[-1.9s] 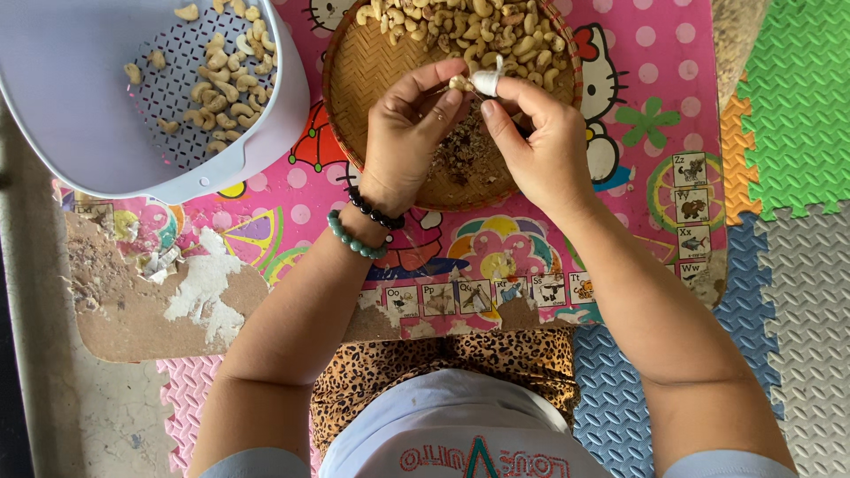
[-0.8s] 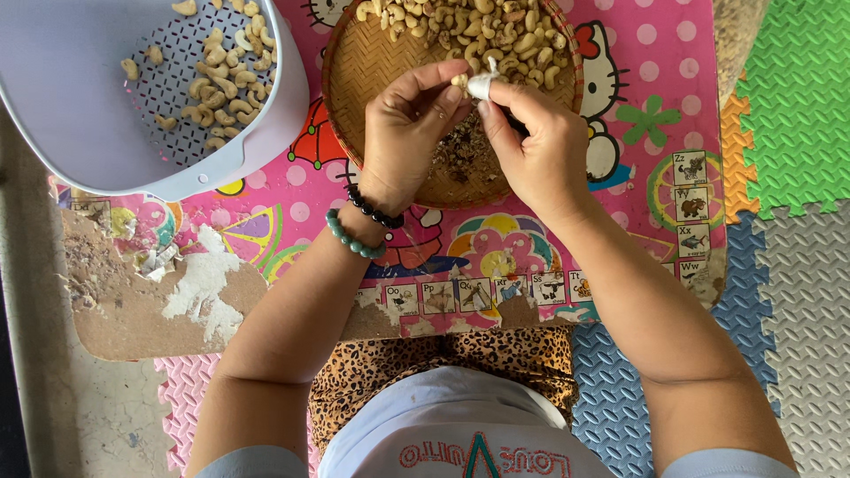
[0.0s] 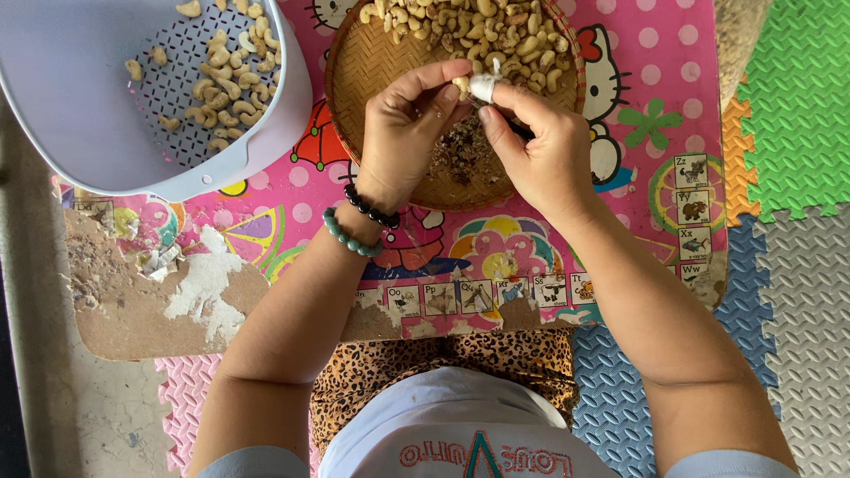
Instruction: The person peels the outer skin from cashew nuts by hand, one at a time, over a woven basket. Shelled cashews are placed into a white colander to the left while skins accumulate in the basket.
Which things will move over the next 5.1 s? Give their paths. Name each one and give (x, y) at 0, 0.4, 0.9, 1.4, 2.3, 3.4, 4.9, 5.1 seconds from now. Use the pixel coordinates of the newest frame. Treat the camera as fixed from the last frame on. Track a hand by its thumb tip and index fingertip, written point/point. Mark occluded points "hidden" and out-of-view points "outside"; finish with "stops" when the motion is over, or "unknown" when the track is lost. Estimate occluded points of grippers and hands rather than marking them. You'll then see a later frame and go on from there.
small peeling knife: (509, 117) (514, 117) (511, 118) (516, 114) (546, 100) (528, 111) (506, 125) (508, 125)
left hand: (460, 92)/(467, 66) (459, 96)/(464, 73) (457, 92)/(460, 66) (458, 95)/(462, 68) (344, 15)/(351, 8) (457, 99)/(462, 75) (457, 113)/(464, 88) (459, 112)/(465, 86)
right hand: (484, 111)/(483, 85) (493, 100)/(486, 83) (486, 108)/(485, 82) (494, 101)/(487, 74) (515, 86)/(529, 35) (501, 100)/(493, 77) (485, 116)/(477, 98) (487, 111)/(477, 91)

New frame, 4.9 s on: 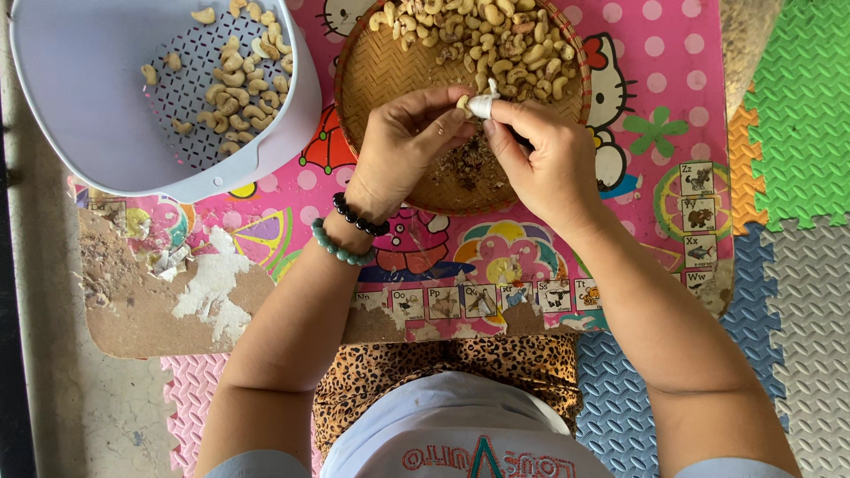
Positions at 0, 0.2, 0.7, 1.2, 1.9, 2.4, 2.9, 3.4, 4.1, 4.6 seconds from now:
small peeling knife: (511, 131) (514, 131) (528, 120) (522, 122) (568, 102) (541, 111) (506, 125) (506, 134) (513, 131) (505, 133)
left hand: (463, 119)/(471, 95) (465, 118)/(471, 93) (459, 109)/(463, 81) (454, 106)/(461, 107) (460, 96)/(481, 93) (478, 113)/(476, 84) (472, 125)/(471, 101) (474, 133)/(474, 111) stops
right hand: (491, 122)/(483, 105) (493, 117)/(483, 98) (498, 114)/(498, 82) (496, 117)/(491, 86) (540, 84)/(536, 57) (512, 101)/(506, 68) (486, 121)/(483, 90) (486, 122)/(483, 102) (495, 118)/(488, 97) (486, 128)/(479, 100)

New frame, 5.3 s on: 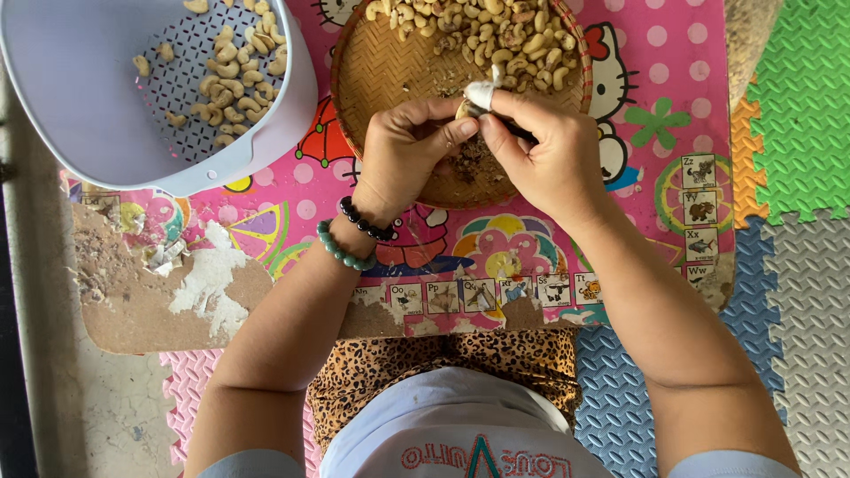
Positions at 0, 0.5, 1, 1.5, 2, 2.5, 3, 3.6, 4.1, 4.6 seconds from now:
small peeling knife: (505, 122) (504, 126) (504, 124) (506, 125) (504, 124) (522, 119) (511, 128) (503, 121) (519, 115) (508, 118)
left hand: (474, 126)/(475, 107) (472, 124)/(473, 105) (471, 125)/(471, 106) (472, 127)/(471, 110) (470, 124)/(467, 110) (471, 124)/(467, 114) (467, 123)/(455, 109) (467, 121)/(468, 106) (469, 122)/(466, 91) (464, 114)/(465, 97)
right hand: (487, 116)/(480, 92) (485, 119)/(480, 96) (487, 119)/(481, 92) (487, 115)/(483, 96) (482, 116)/(478, 91) (497, 105)/(490, 82) (494, 108)/(480, 108) (485, 117)/(480, 89) (495, 103)/(491, 77) (488, 108)/(483, 84)

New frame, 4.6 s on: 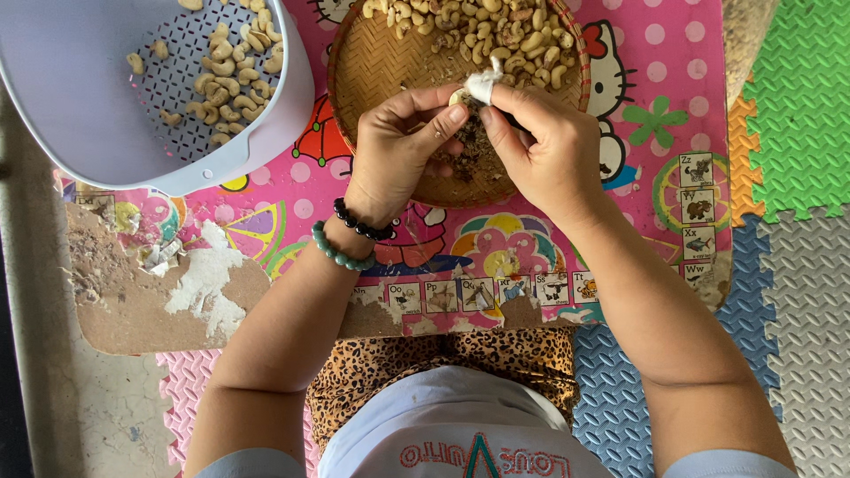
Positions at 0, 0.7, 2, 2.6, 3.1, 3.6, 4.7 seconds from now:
left hand: (462, 113)/(463, 96) (464, 117)/(464, 97) (469, 120)/(463, 101) (470, 117)/(466, 101) (450, 99)/(465, 84) (452, 97)/(461, 111) (443, 94)/(451, 96)

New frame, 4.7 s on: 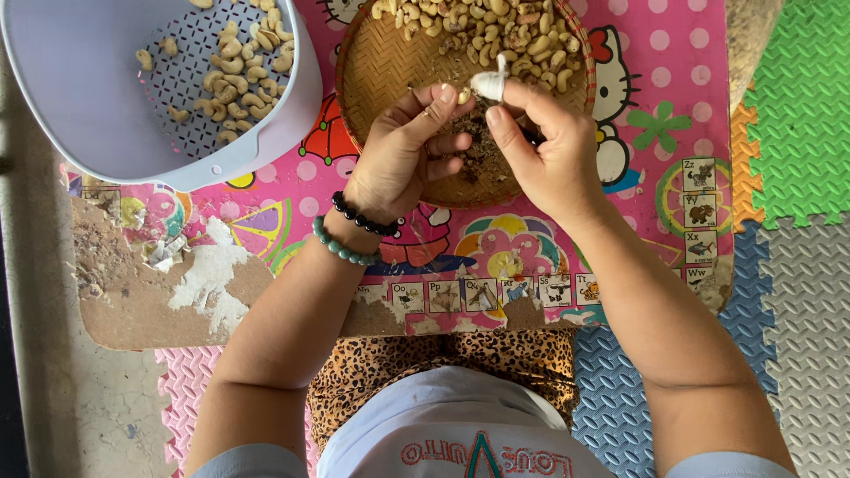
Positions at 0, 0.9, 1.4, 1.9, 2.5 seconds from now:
small peeling knife: (518, 119) (518, 116) hidden hidden (547, 100)
cashew nut: (464, 96) (454, 98) outside stops
left hand: (451, 96)/(458, 98) (464, 101)/(455, 98) (237, 9)/outside (399, 16)/outside (462, 65)/(471, 40)
right hand: (492, 112)/(487, 82) (501, 99)/(491, 91) (493, 112)/(493, 97) (508, 111)/(500, 98) (529, 87)/(530, 57)

